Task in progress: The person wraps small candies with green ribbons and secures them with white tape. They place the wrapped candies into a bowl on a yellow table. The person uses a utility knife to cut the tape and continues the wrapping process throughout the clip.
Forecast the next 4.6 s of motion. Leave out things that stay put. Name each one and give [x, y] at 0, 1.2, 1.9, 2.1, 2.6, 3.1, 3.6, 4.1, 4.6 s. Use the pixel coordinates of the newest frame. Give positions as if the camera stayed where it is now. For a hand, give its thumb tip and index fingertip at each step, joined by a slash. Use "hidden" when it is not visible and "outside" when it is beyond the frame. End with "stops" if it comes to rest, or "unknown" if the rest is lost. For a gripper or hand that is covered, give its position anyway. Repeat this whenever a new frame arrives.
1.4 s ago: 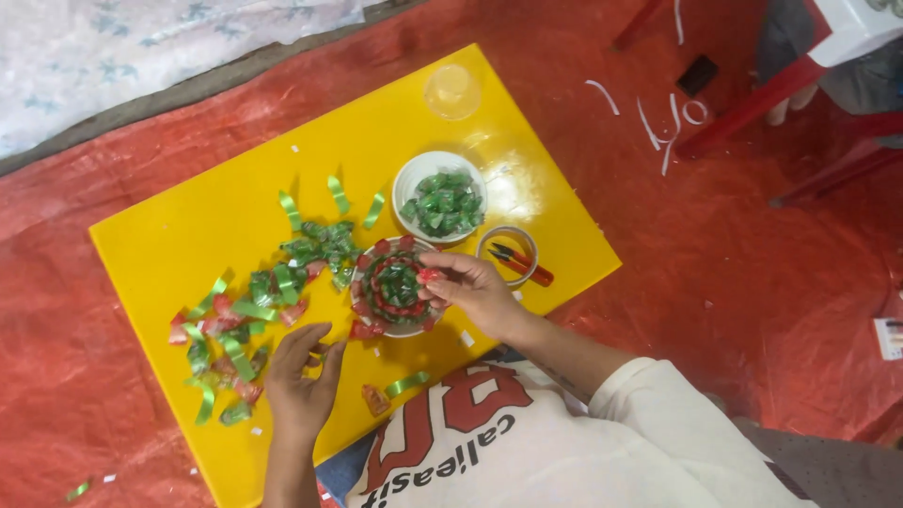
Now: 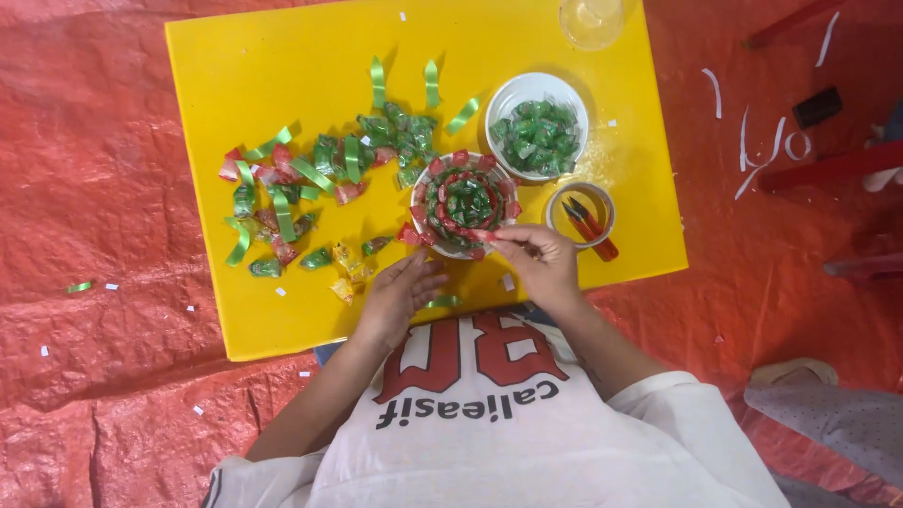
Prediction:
red wrapped candy: [484, 236] [462, 250] hidden hidden hidden hidden hidden hidden hidden
left hand: [418, 259]/[424, 251] [453, 252]/[465, 252] [449, 261]/[463, 255] [449, 259]/[462, 253] [450, 264]/[465, 256] [448, 262]/[461, 256] [455, 261]/[462, 257] [462, 267]/[468, 259] [429, 286]/[439, 278]
right hand: [490, 246]/[494, 235] [472, 259]/[467, 258] [464, 256]/[461, 253] [467, 255]/[464, 253] [467, 257]/[463, 255] [467, 257]/[463, 257] [467, 256]/[456, 249] [560, 223]/[556, 205] [565, 230]/[564, 215]

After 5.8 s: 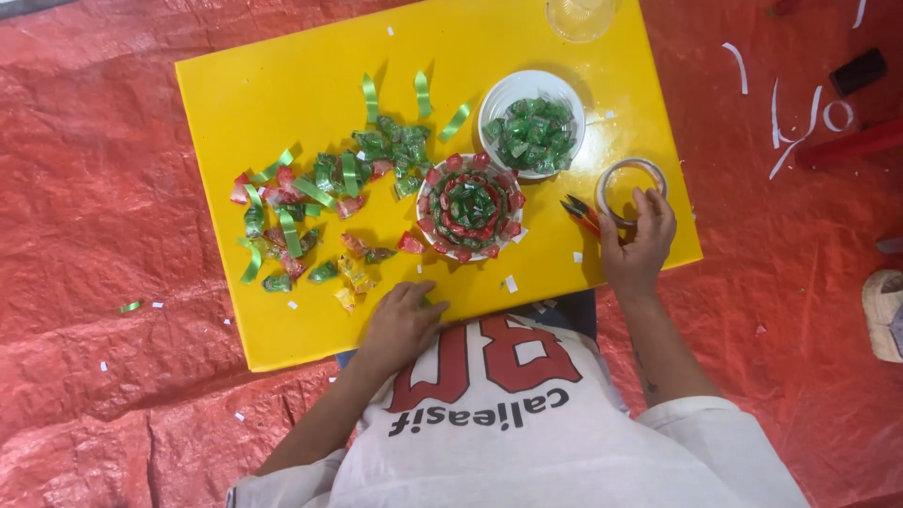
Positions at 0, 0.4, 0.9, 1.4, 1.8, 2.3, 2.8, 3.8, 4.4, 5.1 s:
green ribbon strip: [427, 302] [393, 282] [396, 253] [485, 231] [481, 231] [485, 184] [477, 188] [477, 197] [476, 196] [457, 218]
left hand: [445, 321]/[447, 305] [381, 250]/[409, 238] [374, 228]/[412, 208] [466, 265]/[458, 247] [456, 254]/[453, 243] [442, 246]/[439, 232] [437, 247]/[435, 234] [437, 249]/[436, 236] [435, 248]/[434, 235] [445, 249]/[441, 231]
right hand: [605, 212]/[638, 186] [606, 213]/[627, 190] [430, 273]/[426, 251] [481, 242]/[483, 233] [471, 245]/[470, 234] [479, 202]/[474, 194] [476, 201]/[471, 202] [474, 203]/[478, 210] [477, 207]/[479, 200] [457, 219]/[451, 211]

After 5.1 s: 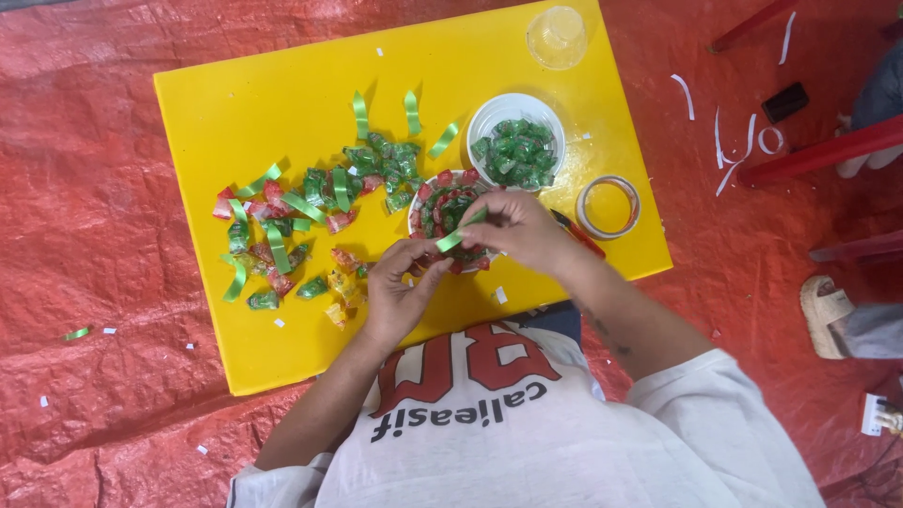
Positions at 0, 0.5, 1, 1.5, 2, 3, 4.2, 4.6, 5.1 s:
white tape roll: [607, 207] [607, 207] [622, 190] [528, 193] [425, 260] [434, 268] [455, 252] [442, 261] [441, 261]
green ribbon strip: [460, 231] [422, 264] [431, 252] [448, 269] [434, 309] [421, 326] hidden hidden hidden
left hand: [449, 262]/[445, 245] [421, 263]/[411, 272] [441, 260]/[433, 256] [452, 281]/[444, 277] [431, 309]/[434, 310] [425, 334]/[418, 335] [436, 280]/[443, 277] [419, 275]/[432, 275] [410, 277]/[425, 280]
right hand: [462, 233]/[455, 225] [505, 235]/[510, 219] [597, 197]/[606, 175] [537, 249]/[574, 179] [458, 317]/[443, 300] [449, 312]/[433, 315] [511, 250]/[489, 285] [498, 268]/[491, 298] [496, 278]/[483, 301]

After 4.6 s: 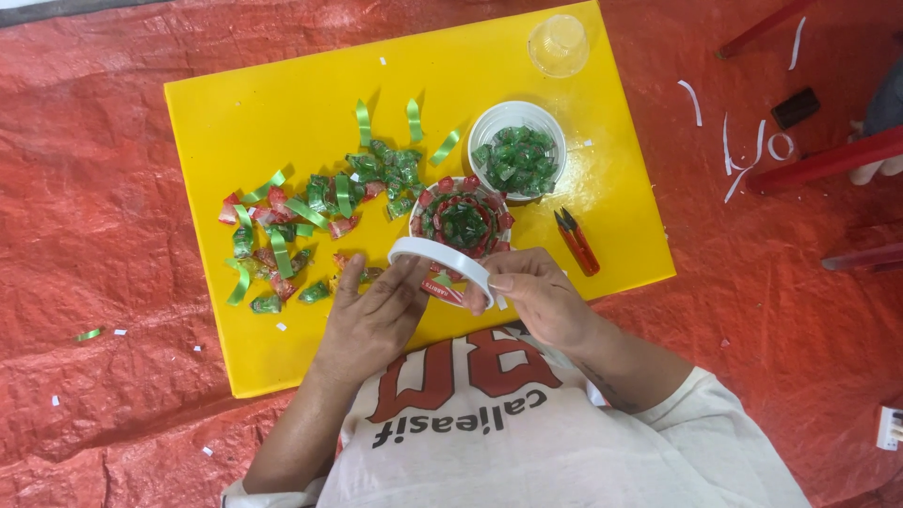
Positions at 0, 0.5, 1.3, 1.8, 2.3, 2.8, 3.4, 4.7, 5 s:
white tape roll: [442, 271] [441, 271] [443, 271] [439, 265] [458, 318] [401, 260] [388, 263] [392, 265] [430, 282]
red thread snips: [577, 243] [577, 243] [577, 243] [577, 243] [578, 238] [578, 233] [548, 229] [462, 315] [512, 304]
green ribbon strip: hidden hidden hidden hidden [434, 295] [385, 297] [413, 334] [424, 343] [438, 353]
left hand: [420, 284]/[432, 284] [411, 286]/[426, 289] [411, 283]/[428, 286] [433, 304]/[438, 306] [431, 307]/[435, 311] [392, 301]/[395, 302] [400, 322]/[410, 325] [409, 330]/[413, 333] [430, 338]/[436, 344]
right hand: [496, 279]/[489, 309] [494, 289]/[481, 312] [496, 288]/[483, 313] [480, 305]/[461, 305] [474, 317]/[448, 295] [566, 236]/[581, 212] [549, 242]/[542, 203] [468, 322]/[432, 286] [477, 303]/[458, 270]

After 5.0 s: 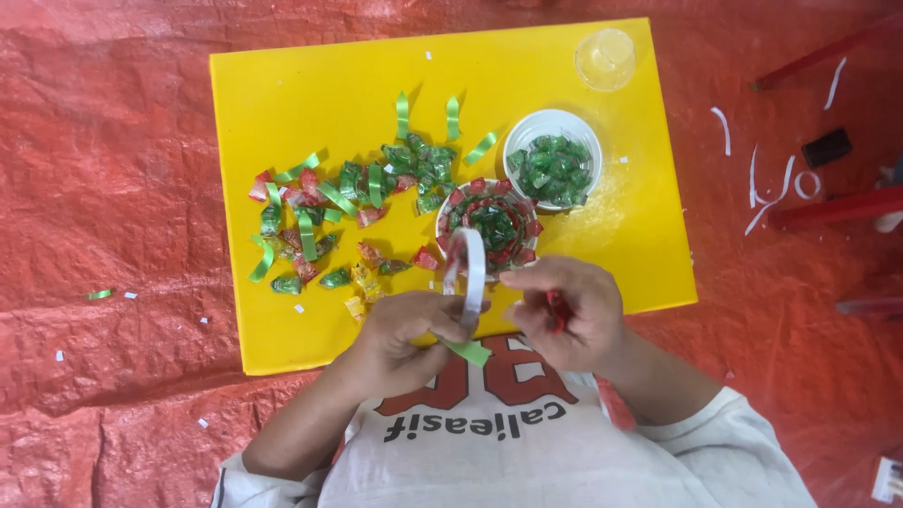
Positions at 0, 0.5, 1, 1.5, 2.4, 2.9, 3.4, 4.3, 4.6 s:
white tape roll: [467, 278] [502, 269] [517, 246] [502, 242] [507, 235] [507, 237] [500, 244] [496, 269] [497, 274]
red thread snips: [556, 309] [574, 268] [576, 284] [536, 316] [526, 318] [525, 317] [527, 312] [480, 321] [479, 320]
green ribbon strip: [468, 350] [440, 266] [432, 262] [418, 275] [429, 275] [435, 271] [436, 283] [420, 257] [422, 257]
left hand: [460, 335]/[468, 341] [429, 277]/[431, 277] [428, 281]/[434, 261] [451, 283]/[449, 252] [473, 278]/[464, 258] [465, 269]/[467, 266] [457, 281]/[466, 267] [442, 256]/[460, 265] [446, 255]/[465, 261]
right hand: [515, 304]/[499, 269] [532, 284]/[522, 259] [536, 275]/[537, 253] [513, 292]/[504, 274] [511, 291]/[502, 271] [512, 291]/[504, 275] [513, 288]/[502, 270] [486, 298]/[456, 329] [486, 299]/[451, 317]

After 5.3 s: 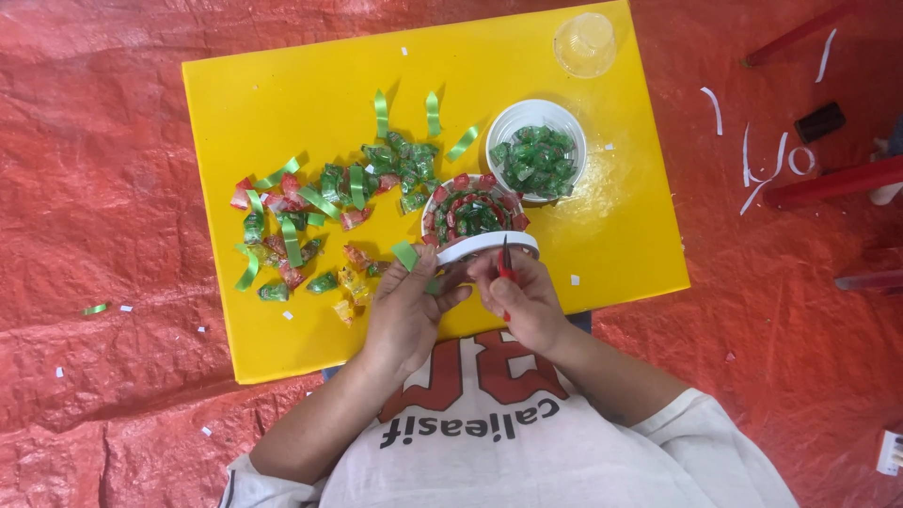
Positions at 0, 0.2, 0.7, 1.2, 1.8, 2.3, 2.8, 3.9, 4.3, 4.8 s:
white tape roll: [487, 250] [485, 246] [485, 256] [495, 257] [500, 259] [493, 268] [554, 249] [608, 196] stops
red thread snips: [505, 279] [507, 274] [485, 314] [479, 313] [478, 314] [539, 344] [604, 270] [602, 248] stops
green ribbon strip: [408, 257] [408, 256] [406, 255] [415, 257] [419, 262] [409, 263] [419, 261] [416, 275] [417, 277] [397, 301]
small white tape piece: hidden hidden hidden hidden hidden [449, 269] [458, 267] [470, 270] [470, 270] [480, 267]
left hand: [424, 251]/[439, 255] [423, 250]/[442, 252] [425, 250]/[443, 255] [435, 254]/[452, 257] [443, 261]/[462, 266] [428, 260]/[445, 270] [439, 258]/[451, 272] [439, 277]/[463, 268] [438, 278]/[465, 269] [376, 293]/[469, 291]
right hand: [494, 282]/[474, 277] [504, 265]/[475, 273] [481, 276]/[461, 333] [477, 283]/[459, 334] [481, 289]/[446, 314] [502, 369]/[505, 331] [559, 274]/[571, 272] [474, 278]/[475, 260] [470, 276]/[469, 272] [486, 275]/[484, 276]

